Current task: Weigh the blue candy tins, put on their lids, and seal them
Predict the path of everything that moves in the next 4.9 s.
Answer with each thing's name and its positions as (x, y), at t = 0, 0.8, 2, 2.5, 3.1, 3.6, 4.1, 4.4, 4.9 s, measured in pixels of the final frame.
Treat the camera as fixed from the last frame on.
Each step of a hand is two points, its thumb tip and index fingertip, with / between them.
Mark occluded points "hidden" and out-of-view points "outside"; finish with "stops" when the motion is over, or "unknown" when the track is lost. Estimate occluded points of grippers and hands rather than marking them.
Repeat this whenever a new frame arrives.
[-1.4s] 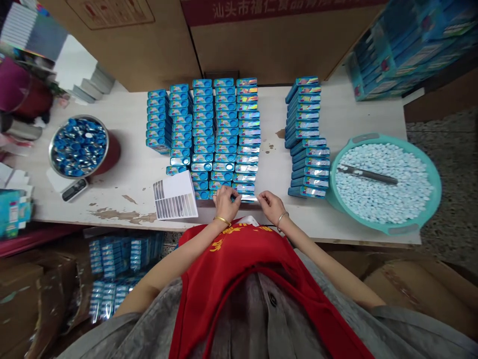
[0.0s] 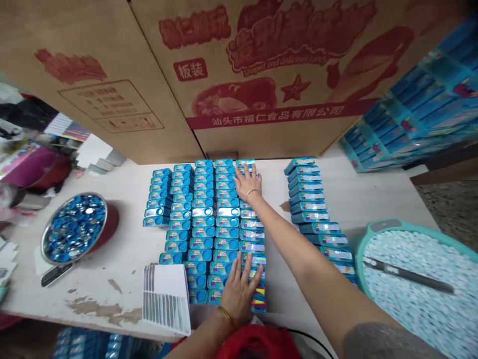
holographic sticker sheet: (167, 297) (167, 297) (231, 250) (231, 240) (228, 240) stops
row of blue candy tins: (252, 229) (298, 231) (298, 221) stops
holographic seal strip: hidden hidden hidden hidden (211, 197) (226, 161) stops
left hand: (257, 306)/(264, 266) (326, 325)/(330, 278) (199, 231)/(207, 230) (209, 220)/(213, 218) (206, 193)/(201, 197) (218, 160)/(217, 162) (220, 162)/(212, 155) (218, 165)/(212, 160) (201, 215)/(204, 214)
right hand: (235, 177)/(236, 167) (275, 180)/(275, 169) (215, 226)/(218, 230) (219, 210)/(221, 216) (219, 195)/(219, 202) (233, 159)/(234, 166) (232, 163)/(231, 164) (237, 172)/(233, 170) (213, 219)/(210, 214)

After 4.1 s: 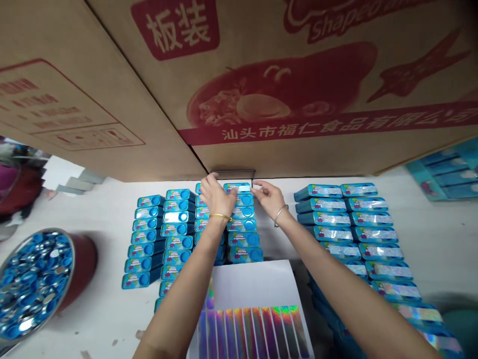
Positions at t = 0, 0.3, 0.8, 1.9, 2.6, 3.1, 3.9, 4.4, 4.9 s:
holographic sticker sheet: (250, 314) (250, 314) (249, 316) (235, 323) (235, 323) (236, 325) (236, 321) (238, 322) (231, 317)
holographic seal strip: hidden hidden hidden (246, 212) (244, 202) stops
left hand: (234, 189)/(222, 179) (232, 195)/(224, 187) (208, 282)/(212, 274) (233, 210)/(231, 215) (236, 201)/(220, 187) (189, 281)/(195, 274) (188, 305)/(192, 288) (180, 343)/(184, 336) (204, 277)/(199, 277)
right hand: (251, 189)/(248, 188) (261, 207)/(252, 199) (227, 290)/(222, 274) (258, 210)/(261, 220) (258, 211)/(250, 206) (215, 287)/(208, 275) (217, 288)/(208, 275) (218, 288)/(208, 273) (229, 284)/(232, 290)

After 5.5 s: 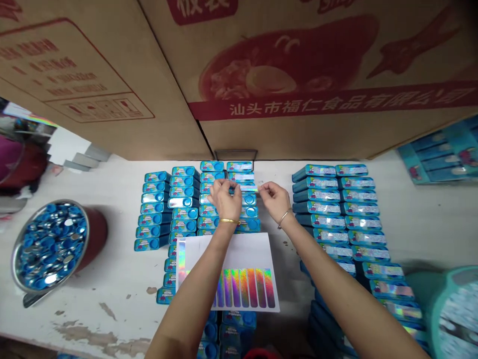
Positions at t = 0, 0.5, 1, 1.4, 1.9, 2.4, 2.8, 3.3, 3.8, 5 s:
holographic sticker sheet: (228, 271) (228, 271) (233, 273) (233, 273) (234, 273) (233, 273) (225, 281) (225, 281) (225, 281) outside
holographic seal strip: hidden hidden hidden hidden hidden hidden (208, 251) (252, 199) (249, 200) (245, 199)
left hand: (237, 187)/(237, 188) (234, 189)/(225, 182) (185, 252)/(190, 245) (183, 261)/(188, 257) (183, 253)/(188, 250) (170, 291)/(166, 296) (192, 263)/(185, 267) (239, 199)/(237, 204) (241, 199)/(226, 188) outside
right hand: (258, 188)/(260, 194) (262, 199)/(253, 193) (211, 255)/(202, 248) (211, 256)/(202, 248) (211, 257)/(203, 248) (209, 259)/(202, 251) (212, 263)/(214, 263) (262, 200)/(262, 210) (260, 202)/(257, 200) outside

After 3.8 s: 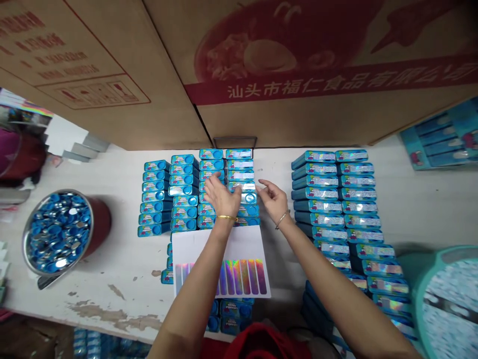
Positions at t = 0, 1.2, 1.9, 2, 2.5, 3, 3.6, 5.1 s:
holographic sticker sheet: (224, 262) outside outside outside outside (196, 306) (200, 280) (179, 267)
holographic seal strip: hidden hidden hidden hidden hidden hidden (222, 242) (253, 223)
left hand: (239, 186)/(224, 176) outside/(138, 351) unknown
right hand: (258, 189)/(254, 187) outside unknown

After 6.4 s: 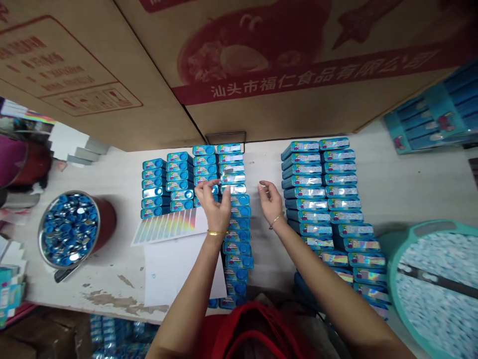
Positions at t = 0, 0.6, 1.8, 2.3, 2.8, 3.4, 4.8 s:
holographic seal strip: (228, 182) (245, 199) (238, 191) stops
holographic seal strip: hidden hidden (195, 223) (189, 233) (243, 218) (243, 211) (241, 202)
left hand: (230, 188)/(220, 182) (234, 198)/(234, 200) (187, 216)/(192, 211) (180, 239)/(179, 240) (234, 217)/(231, 221) (236, 211)/(224, 199) (182, 254)/(176, 255)
right hand: (259, 187)/(258, 184) (257, 200)/(257, 207) (202, 228)/(198, 219) (203, 226)/(199, 221) (252, 218)/(252, 225) (255, 218)/(252, 209) (215, 241)/(207, 231)

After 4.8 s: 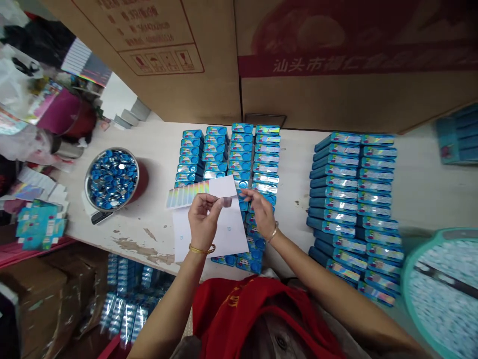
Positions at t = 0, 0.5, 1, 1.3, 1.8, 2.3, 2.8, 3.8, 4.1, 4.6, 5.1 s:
holographic sticker sheet: (209, 219) (202, 216) (202, 216) (202, 216) (202, 216) (209, 223) (212, 227) (202, 220) (202, 220) (202, 220) (208, 230)
holographic seal strip: (228, 200) (271, 201) (270, 198) (269, 198) stops
holographic seal strip: hidden hidden hidden hidden hidden (207, 198) (206, 202) (270, 211) (269, 210) (263, 211) (263, 211)
left hand: (222, 200)/(215, 202) (263, 197)/(260, 201) (261, 194)/(255, 188) (262, 195)/(251, 186) (262, 197)/(255, 190) (200, 188)/(205, 184) (205, 203)/(209, 201) (259, 207)/(259, 209) (259, 206)/(252, 200) (238, 201)/(240, 195) (199, 195)/(203, 193)
right hand: (250, 198)/(239, 192) (282, 200)/(277, 208) (281, 201)/(277, 197) (279, 209)/(277, 195) (284, 211)/(280, 193) (216, 200)/(212, 196) (217, 203)/(211, 198) (280, 210)/(280, 220) (279, 211)/(276, 208) (272, 203)/(268, 188) (219, 204)/(214, 198)

